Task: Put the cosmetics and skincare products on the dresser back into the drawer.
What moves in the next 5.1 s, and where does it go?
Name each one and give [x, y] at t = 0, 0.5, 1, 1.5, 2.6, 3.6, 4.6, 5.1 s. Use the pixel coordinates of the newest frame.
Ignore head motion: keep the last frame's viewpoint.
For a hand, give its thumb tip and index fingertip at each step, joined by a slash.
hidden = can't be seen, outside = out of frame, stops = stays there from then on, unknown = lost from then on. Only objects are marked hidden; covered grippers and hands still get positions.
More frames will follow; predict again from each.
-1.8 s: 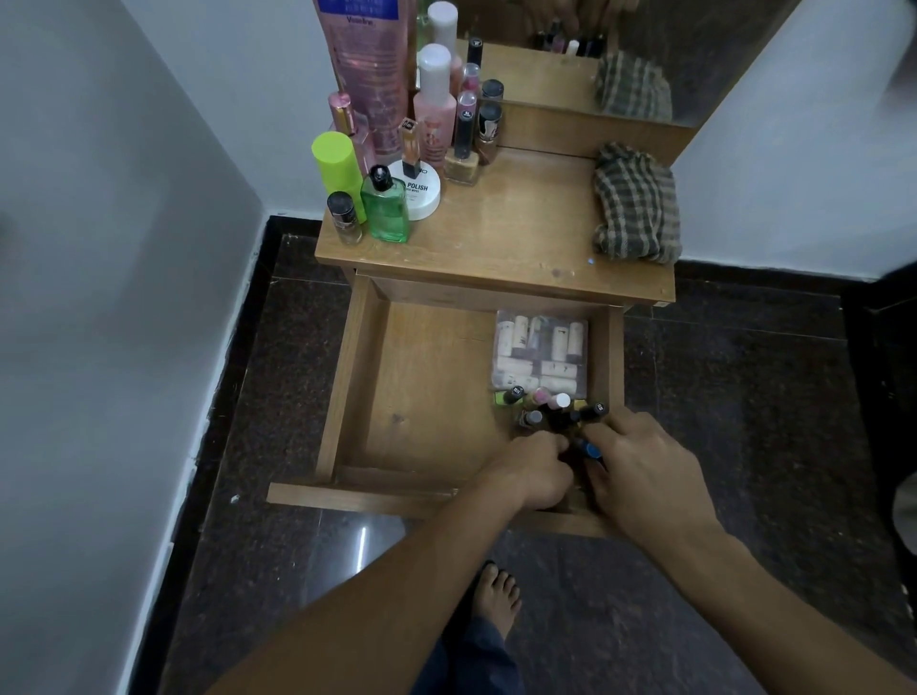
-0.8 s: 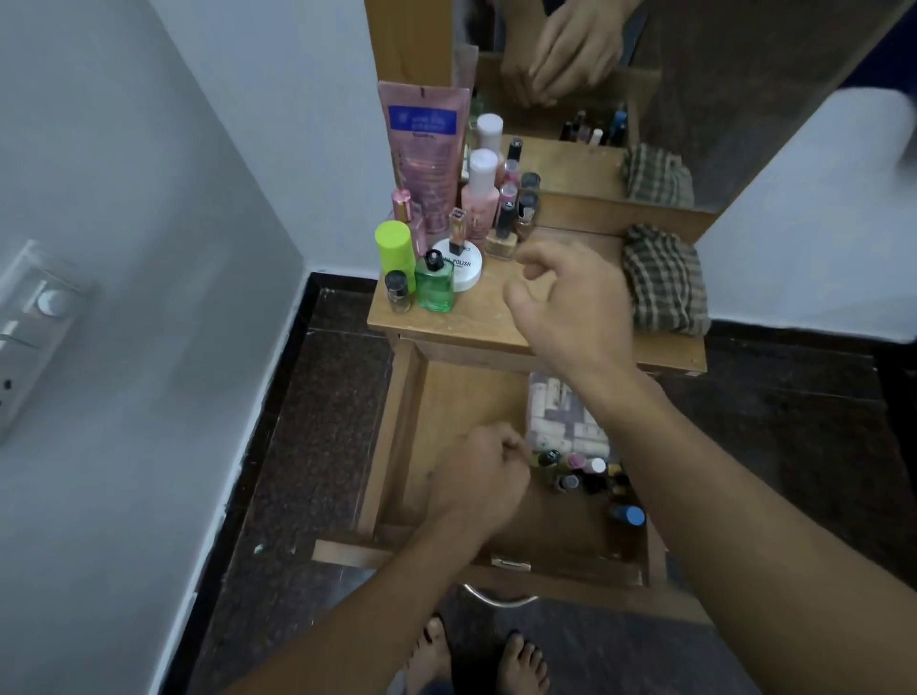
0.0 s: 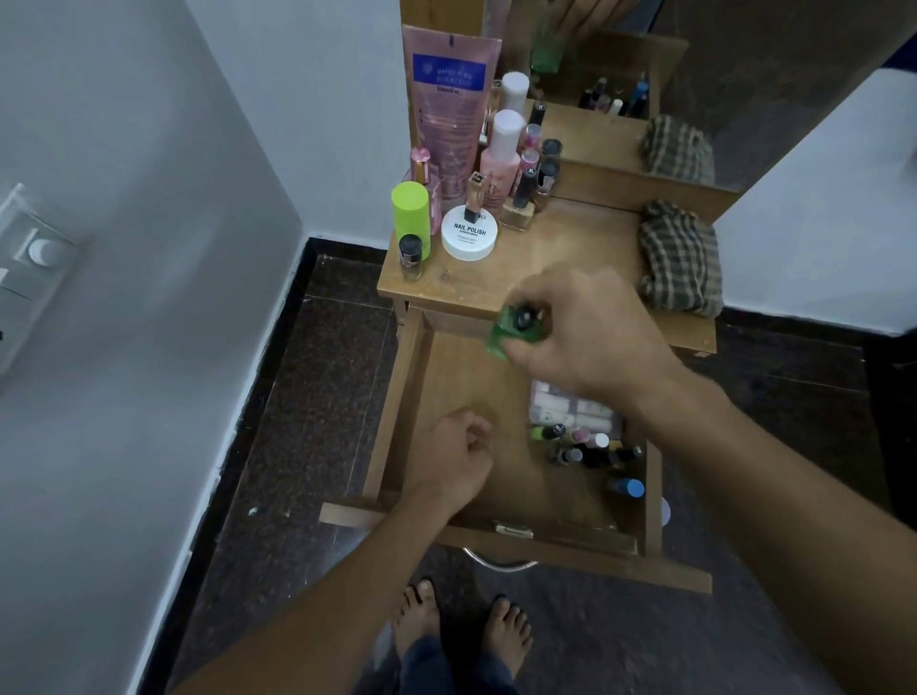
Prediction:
green perfume bottle: [516, 328] [528, 464] [525, 460] [534, 460] stops
small clear bottle with black cap: [411, 257] [411, 257] [411, 257] [410, 253] [551, 495] [536, 490] stops
lime green bottle: [411, 215] [411, 215] [411, 215] [411, 215] [411, 215] [411, 215] [478, 272] [615, 490]
left hand: [480, 443]/[496, 433] [484, 453]/[504, 459] [490, 459]/[512, 464] [472, 444]/[490, 453] [497, 469]/[508, 480] [505, 471]/[512, 483] [496, 467]/[497, 485] [500, 469]/[501, 473]
right hand: [510, 340]/[511, 326] [544, 493]/[542, 473] [538, 485]/[536, 458] [395, 244]/[419, 241] [548, 503]/[561, 497] [537, 442]/[556, 436] [466, 269]/[487, 262] [608, 498]/[629, 487]

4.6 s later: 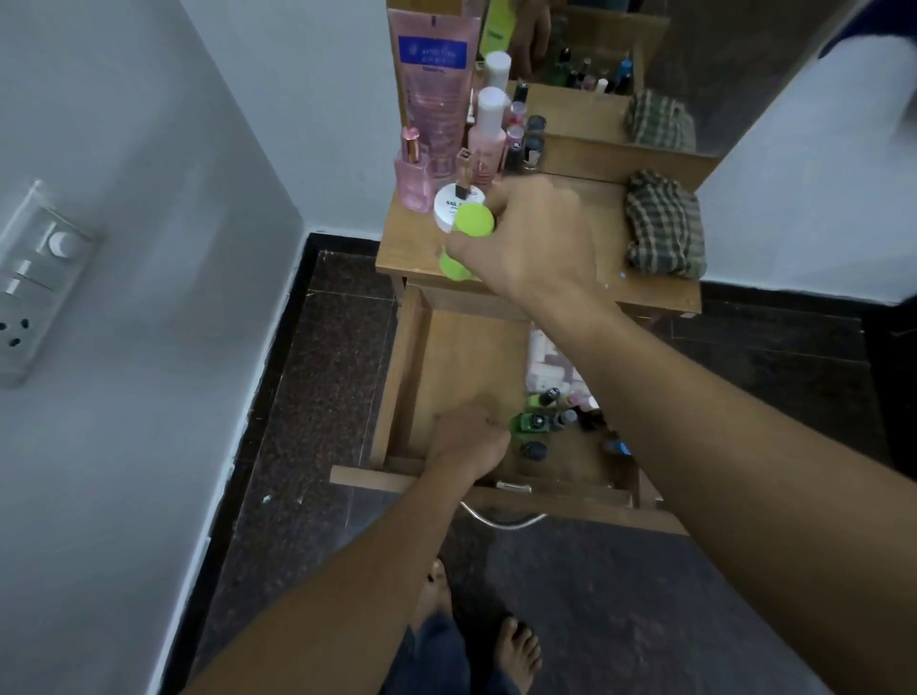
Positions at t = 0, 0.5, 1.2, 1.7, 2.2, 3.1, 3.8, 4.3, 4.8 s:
lime green bottle: [467, 238] [604, 439] [565, 444] stops
beige square bottle with black cap: [506, 179] [506, 179] [506, 179] [506, 179] [500, 186] [617, 432] [598, 432] stops
left hand: [495, 429]/[496, 446] [498, 431]/[500, 437] [498, 427]/[499, 433] [493, 426]/[498, 443] [495, 426]/[496, 443] [488, 420]/[495, 419] [491, 418]/[497, 417] [492, 414]/[497, 422] [497, 417]/[498, 434]
right hand: [455, 233]/[475, 228] [597, 444]/[617, 435] [553, 453]/[573, 430] [535, 278]/[550, 258] [499, 153]/[510, 162] [626, 423]/[630, 415] [597, 430]/[599, 419] [544, 220]/[543, 214] [464, 167]/[470, 165]

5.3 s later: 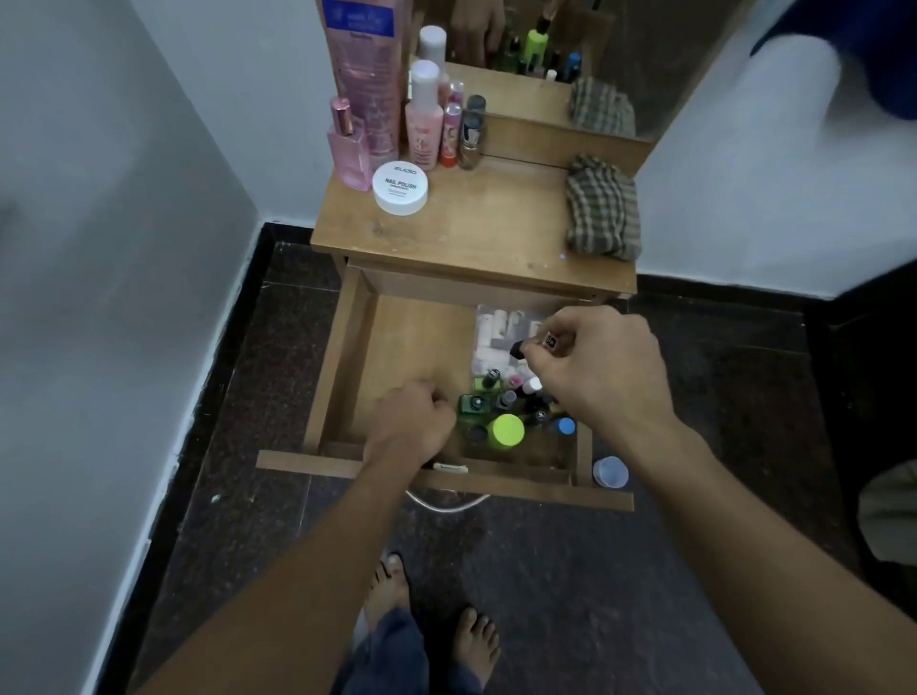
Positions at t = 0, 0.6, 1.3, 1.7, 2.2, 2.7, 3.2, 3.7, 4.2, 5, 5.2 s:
rose gold and black lipstick: [536, 345] [549, 438] [532, 444] stops
pink perfume bottle: [348, 149] [348, 149] [348, 149] [348, 149] [346, 157] [419, 334] [437, 415] [438, 430] stops
round white nail polish remover jar: [400, 188] [400, 188] [400, 188] [400, 188] [400, 188] [400, 188] [400, 188] [400, 188] [396, 183] [427, 348] [428, 375]
left hand: [437, 401]/[441, 406] [434, 403]/[443, 400] [435, 397]/[441, 395] [438, 397]/[438, 405] [433, 400]/[438, 404] [374, 377]/[397, 372] [413, 409]/[428, 429] [409, 413]/[428, 434] [404, 400]/[419, 419] [381, 385]/[412, 398] [398, 394]/[425, 397]
right hand: [526, 343]/[535, 342] [548, 439]/[553, 440] [534, 431]/[555, 427] [364, 147]/[374, 142] [338, 132]/[345, 123] [414, 325]/[431, 323] [429, 411]/[447, 411] [437, 439]/[448, 433] [391, 192]/[410, 169] [413, 376]/[424, 324] [421, 392]/[425, 361]

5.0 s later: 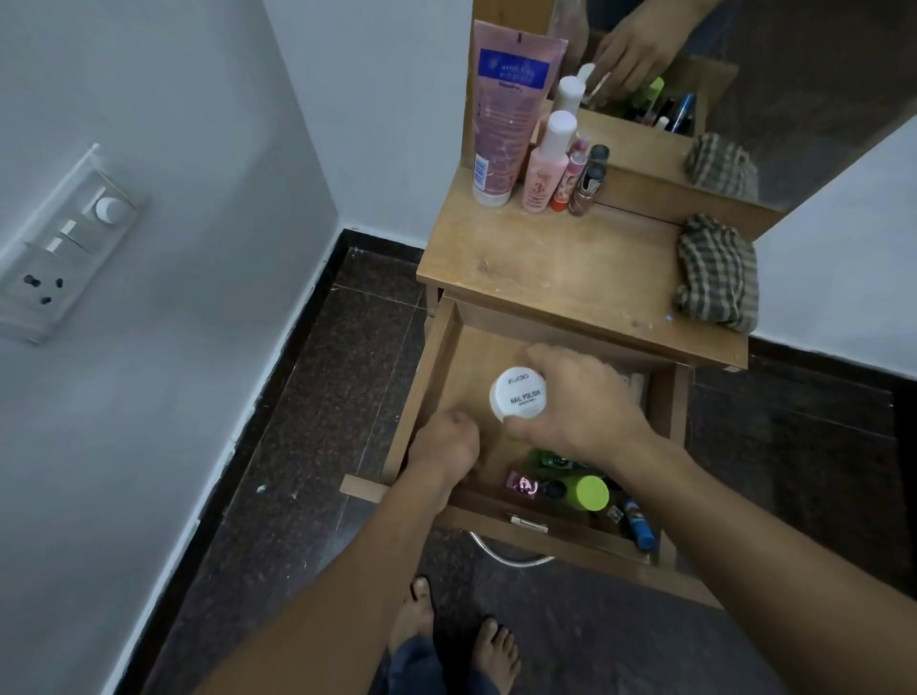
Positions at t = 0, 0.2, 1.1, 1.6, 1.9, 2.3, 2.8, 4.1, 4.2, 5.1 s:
round white nail polish remover jar: [519, 396] [510, 419] [513, 430] stops
brownish roll-on bottle with black cap: [586, 189] [586, 189] [586, 189] [583, 184] [608, 264] [542, 400] [489, 449] [492, 456] stops
pink bottle with white cap: [547, 163] [547, 163] [547, 163] [547, 163] [547, 163] [547, 163] [547, 163] [550, 158] [549, 182] [477, 457]
left hand: [465, 424]/[489, 439] [481, 436]/[504, 442] [473, 430]/[490, 407] [473, 427]/[490, 407] [473, 426]/[489, 405] [474, 431]/[485, 410] [456, 424]/[483, 406] [455, 395]/[478, 386] [441, 390]/[466, 377] [427, 459]/[452, 447]
right hand: [505, 425]/[520, 371] [503, 438]/[510, 405] [608, 175]/[617, 167] [573, 182]/[596, 168] [602, 260]/[629, 238] [536, 405]/[550, 395] [494, 450]/[493, 439] [545, 139]/[565, 108] [535, 169]/[564, 154] [457, 454]/[491, 456]

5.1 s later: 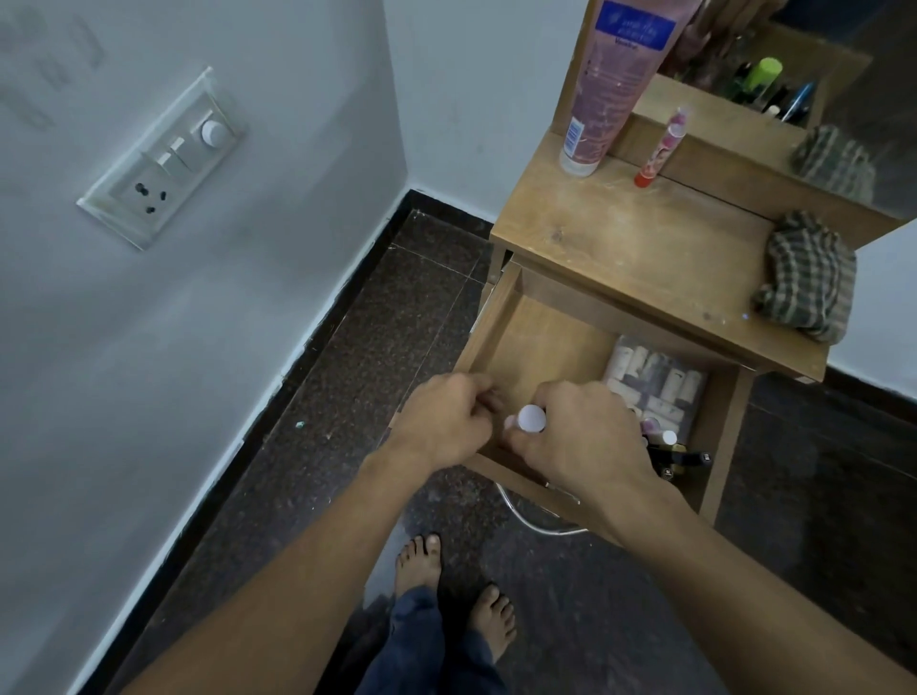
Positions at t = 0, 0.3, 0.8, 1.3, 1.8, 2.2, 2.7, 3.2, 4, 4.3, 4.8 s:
pink bottle with white cap: [524, 420] [524, 431] [519, 440] stops
pink and red lip balm stick: [658, 156] [658, 156] [658, 156] [660, 147] [525, 331] [486, 402] [482, 410] [478, 418] stops
large pink tube with blue label: [613, 77] [613, 77] [613, 77] [613, 77] [613, 77] [613, 77] [613, 77] [613, 77] [606, 86] [677, 133] [614, 345]
left hand: [474, 414]/[498, 408] [474, 395]/[499, 372] [473, 389]/[499, 365] [471, 385]/[496, 363] [440, 371]/[471, 342] [428, 351]/[457, 333] [439, 353]/[465, 337] [435, 353]/[464, 338] [444, 356]/[472, 345] [456, 340]/[482, 333] [551, 327]/[554, 340]
right hand: [506, 413]/[538, 422] [503, 420]/[544, 429] [505, 385]/[548, 388] [660, 124]/[674, 119] [542, 312]/[541, 293] [478, 402]/[488, 395] [465, 407]/[476, 398] [509, 310]/[530, 318] [620, 46]/[644, 15] [756, 95]/[758, 97] [655, 356]/[648, 360]

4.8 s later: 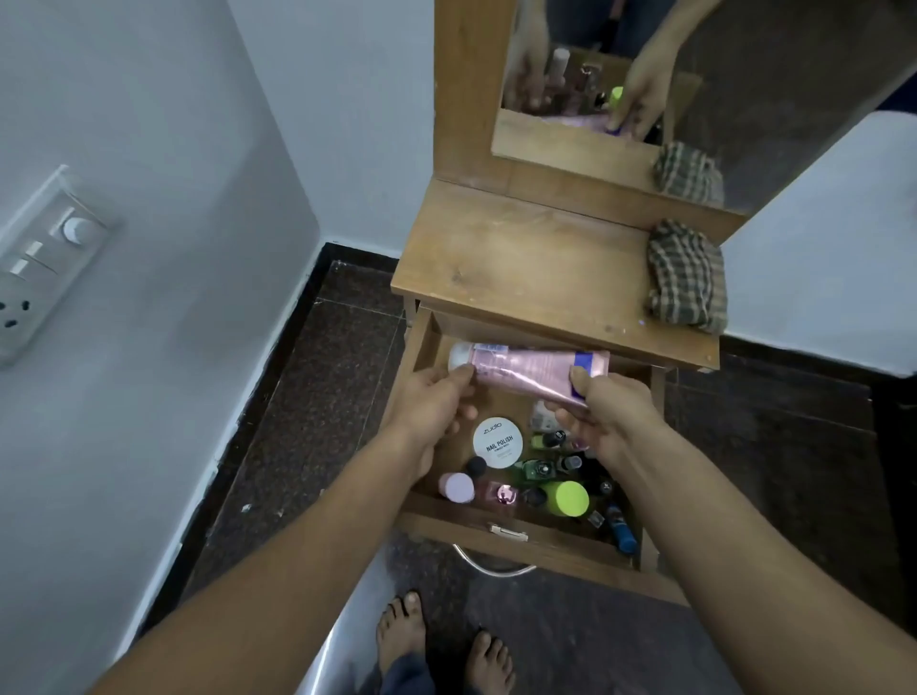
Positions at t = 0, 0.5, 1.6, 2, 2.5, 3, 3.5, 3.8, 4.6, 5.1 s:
slim blue bottle: [622, 532] [622, 532] [622, 532] [622, 532] [622, 532] [622, 532] [622, 532] [622, 532] [617, 521] [613, 514]
pink bottle with white cap: [456, 487] [456, 487] [458, 485] [485, 374] [472, 394] [475, 397] [495, 417] stops
large pink tube with blue label: [532, 370] [508, 364] [501, 361] stops
left hand: [466, 365]/[473, 377] [462, 365]/[475, 363] [441, 377]/[452, 360] [464, 395]/[463, 349] [454, 392]/[459, 367] [456, 395]/[459, 380] [491, 392]/[484, 392] [502, 427]/[502, 418] [463, 421]/[462, 429] [463, 422]/[463, 432]
right hand: [569, 374]/[565, 378] [539, 377]/[548, 377] [450, 486]/[476, 486] [511, 366]/[516, 371] [510, 404]/[506, 404] [517, 399]/[519, 401] [552, 361]/[538, 363] [631, 471]/[631, 467] [630, 513]/[627, 493] [617, 520]/[627, 489]

